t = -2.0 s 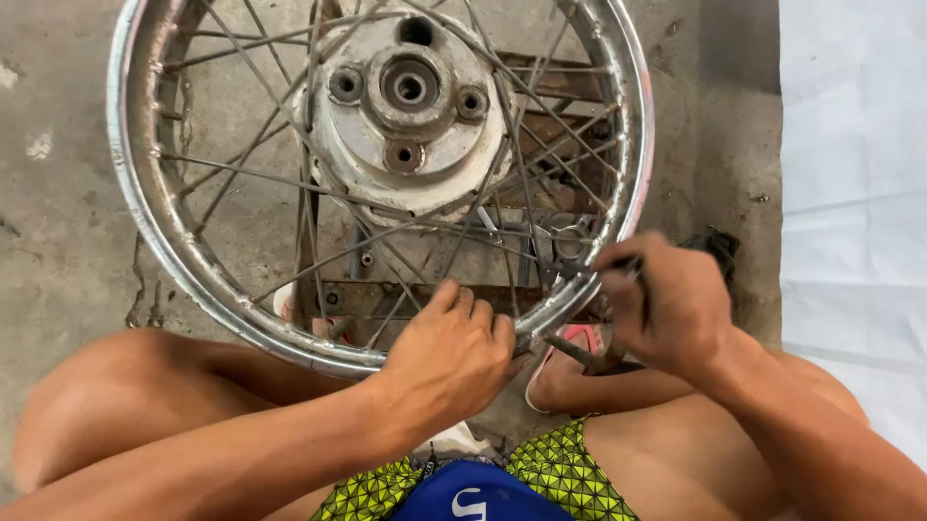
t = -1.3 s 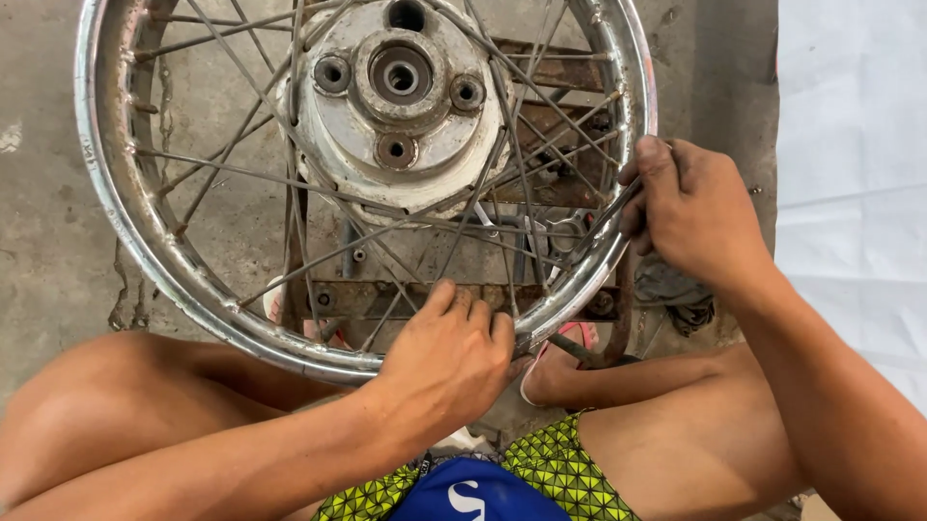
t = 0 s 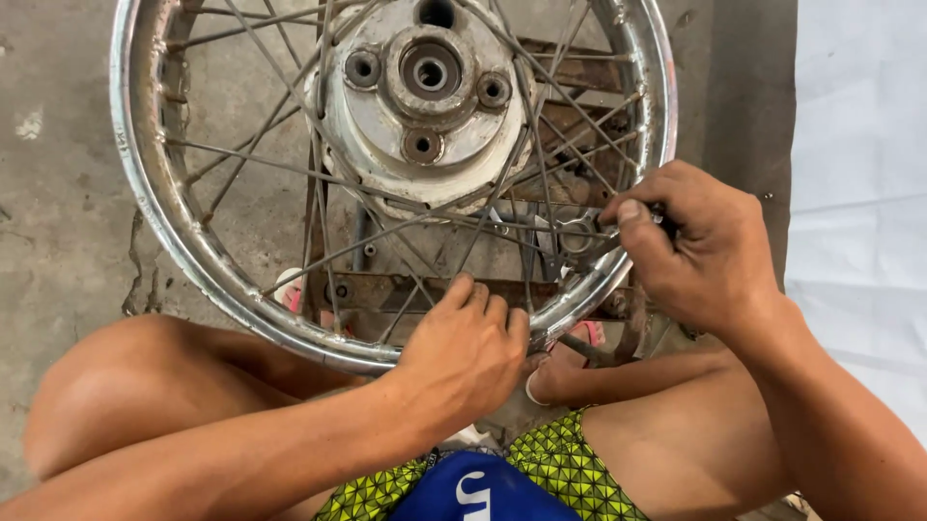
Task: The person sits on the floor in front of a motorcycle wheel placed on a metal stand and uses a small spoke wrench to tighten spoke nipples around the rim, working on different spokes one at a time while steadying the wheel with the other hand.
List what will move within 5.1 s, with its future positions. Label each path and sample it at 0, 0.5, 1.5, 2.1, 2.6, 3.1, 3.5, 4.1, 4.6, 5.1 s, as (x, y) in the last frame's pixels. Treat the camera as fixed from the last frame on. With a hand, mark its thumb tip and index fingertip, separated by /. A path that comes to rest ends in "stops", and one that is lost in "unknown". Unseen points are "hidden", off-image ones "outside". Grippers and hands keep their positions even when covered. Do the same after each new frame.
small metal spoke wrench: (620, 239) (597, 273) (620, 244) (558, 300) (621, 234) (614, 229) (593, 297) (719, 262) (684, 254) (689, 218)
left hand: (514, 340)/(497, 327) (535, 353)/(498, 324) (514, 336)/(496, 326) (509, 337)/(492, 329) (505, 334)/(498, 324) (506, 335)/(489, 320) (512, 322)/(494, 314) (479, 387)/(486, 288) (543, 358)/(520, 269) (508, 373)/(530, 289)
right hand: (633, 214)/(614, 218) (626, 266)/(567, 247) (709, 191)/(650, 230) (542, 356)/(546, 356) (669, 169)/(673, 211) (671, 168)/(672, 203) (602, 280)/(633, 318) (852, 220)/(772, 258) (758, 221)/(759, 284) (761, 181)/(751, 219)

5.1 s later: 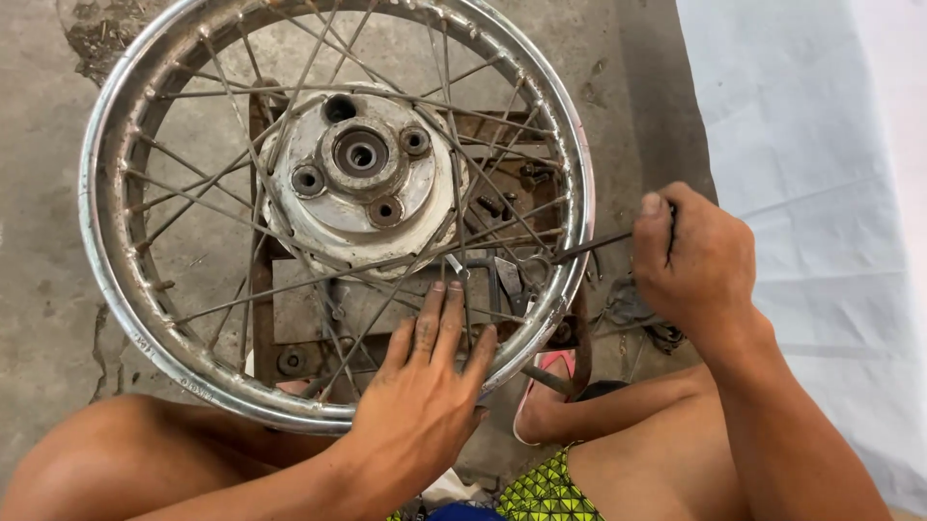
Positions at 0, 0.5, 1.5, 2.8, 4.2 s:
small metal spoke wrench: (608, 240) (599, 224) (639, 255) (602, 257) (607, 252)
left hand: (483, 407)/(489, 325) (455, 387)/(491, 328) (452, 391)/(490, 328) (461, 383)/(485, 328) (465, 387)/(480, 328)
right hand: (657, 201)/(658, 233) (614, 181)/(611, 206) (677, 231)/(662, 239) (612, 247)/(629, 250) (625, 247)/(627, 242)

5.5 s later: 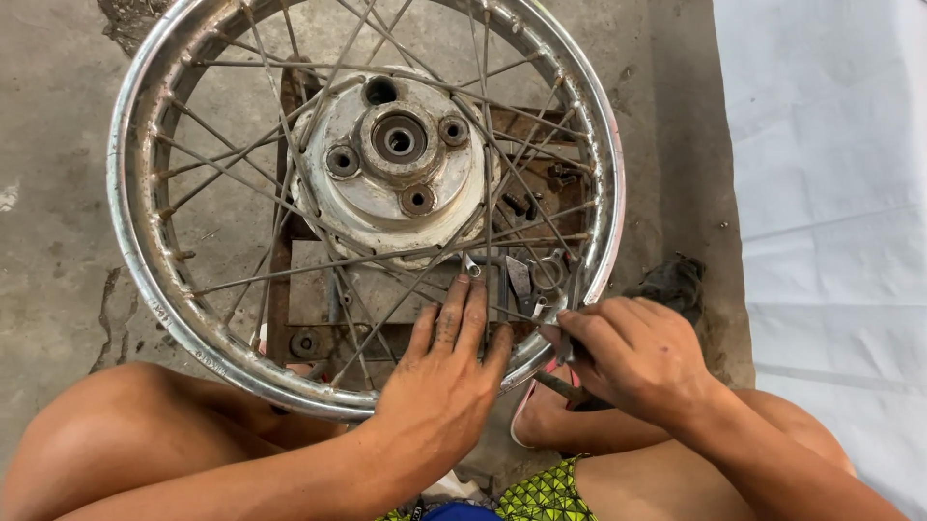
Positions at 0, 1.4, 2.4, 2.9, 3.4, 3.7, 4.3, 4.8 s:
chrome spoked motorcycle wheel: (377, 174) (378, 169) (376, 172) (377, 171) (383, 169) (403, 175) (386, 179) (379, 182)
small metal spoke wrench: (572, 307) (588, 313) (560, 312) (576, 315) (612, 290) (811, 176) (652, 308) (579, 336)
left hand: (481, 379)/(495, 323) (475, 376)/(494, 318) (475, 378)/(494, 320) (479, 380)/(499, 323) (490, 378)/(505, 321) (469, 398)/(489, 347) (462, 396)/(489, 335) (484, 394)/(490, 335)
right hand: (553, 326)/(570, 317) (579, 326)/(589, 314) (545, 340)/(549, 319) (566, 342)/(565, 317) (601, 295)/(609, 287) (849, 150)/(849, 166) (649, 313)/(653, 308) (561, 358)/(571, 339)

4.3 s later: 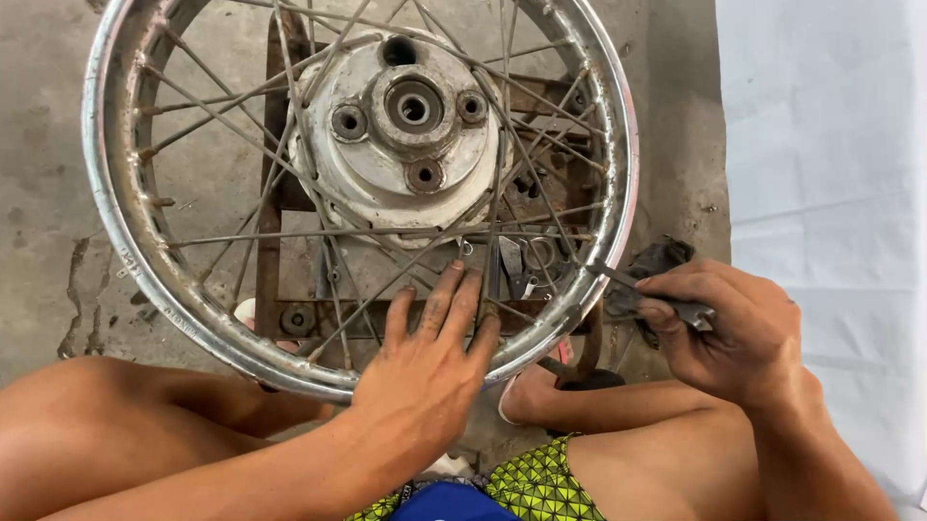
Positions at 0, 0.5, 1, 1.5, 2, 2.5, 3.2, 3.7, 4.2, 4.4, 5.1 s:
small metal spoke wrench: (650, 291) (576, 318) (595, 315) (647, 264) (654, 246) (614, 303) (573, 324) (554, 320) stops
left hand: (450, 376)/(481, 315) (473, 374)/(482, 314) (470, 368)/(475, 321) (472, 365)/(474, 317) (473, 369)/(475, 322) (476, 362)/(472, 324) (475, 363)/(473, 319) (476, 367)/(473, 314) (481, 362)/(473, 317) (482, 361)/(476, 316) (470, 398)/(482, 321)
right hand: (647, 296)/(652, 291) (556, 339)/(568, 320) (583, 316)/(586, 307) (675, 246)/(646, 262) (676, 234)/(659, 243) (602, 312)/(605, 306) (546, 349)/(550, 319) (520, 380)/(524, 328) (514, 369)/(510, 346) (512, 368)/(508, 341) (525, 381)/(519, 349)

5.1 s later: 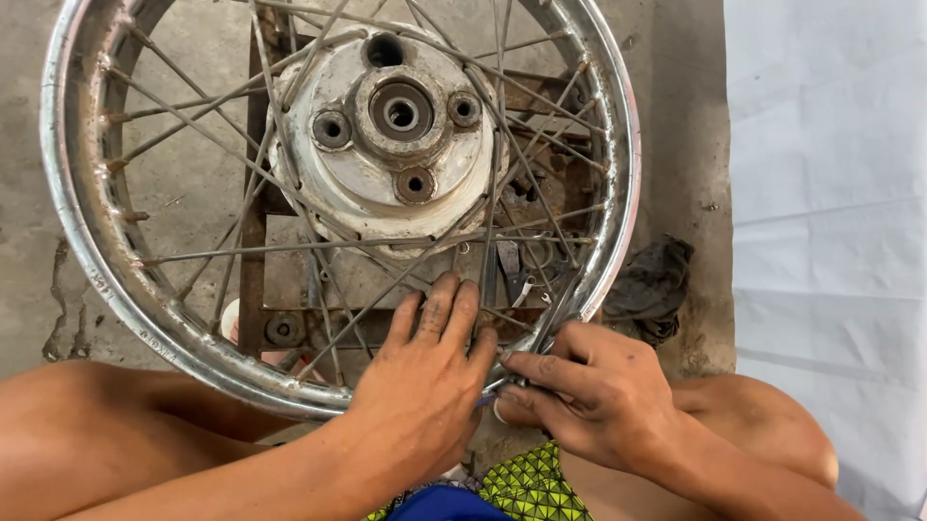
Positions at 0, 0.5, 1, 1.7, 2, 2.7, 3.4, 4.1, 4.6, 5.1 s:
small metal spoke wrench: (549, 327) (559, 332) (588, 331) (633, 248) (633, 260) (657, 273) (588, 319) (627, 292) (642, 241) (664, 245)
left hand: (465, 409)/(478, 330) (457, 404)/(473, 333) (453, 391)/(477, 326) (453, 415)/(478, 327) (454, 395)/(470, 337) (462, 385)/(473, 329) (466, 379)/(468, 331) (462, 380)/(472, 324) (464, 374)/(474, 325) (452, 387)/(466, 337)
right hand: (522, 395)/(516, 362) (520, 384)/(525, 375) (567, 358)/(572, 375) (699, 166)/(684, 162) (739, 165)/(685, 199) (748, 228)/(704, 262) (566, 372)/(600, 351) (679, 268)/(640, 302) (708, 156)/(687, 154) (675, 202)/(675, 251)

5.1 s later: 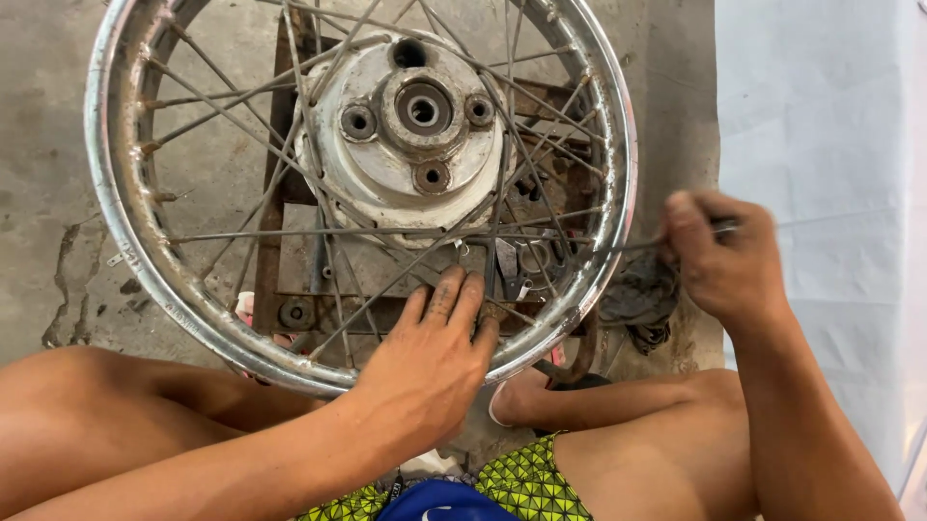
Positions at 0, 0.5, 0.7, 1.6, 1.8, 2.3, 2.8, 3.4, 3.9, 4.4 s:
chrome spoked motorcycle wheel: (381, 143) (375, 144) (378, 145) (377, 145) (377, 146) (377, 144) (378, 144) (385, 142) (389, 144) (400, 139)
small metal spoke wrench: (660, 242) (599, 308) (586, 316) (549, 315) (567, 312) (612, 295) (626, 239) (618, 315) (578, 319) (558, 297)
left hand: (454, 374)/(468, 326) (463, 366)/(468, 318) (464, 365)/(469, 319) (466, 363)/(475, 314) (461, 368)/(471, 320) (458, 369)/(476, 313) (456, 373)/(475, 320) (451, 384)/(473, 326) (451, 380)/(476, 323) (472, 392)/(484, 318)
right hand: (671, 200)/(670, 247) (566, 338)/(587, 315) (556, 344)/(575, 320) (529, 378)/(535, 332) (543, 366)/(531, 355) (600, 322)/(639, 362) (664, 159)/(706, 200) (605, 341)/(618, 376) (525, 364)/(547, 365) (516, 312)/(553, 315)

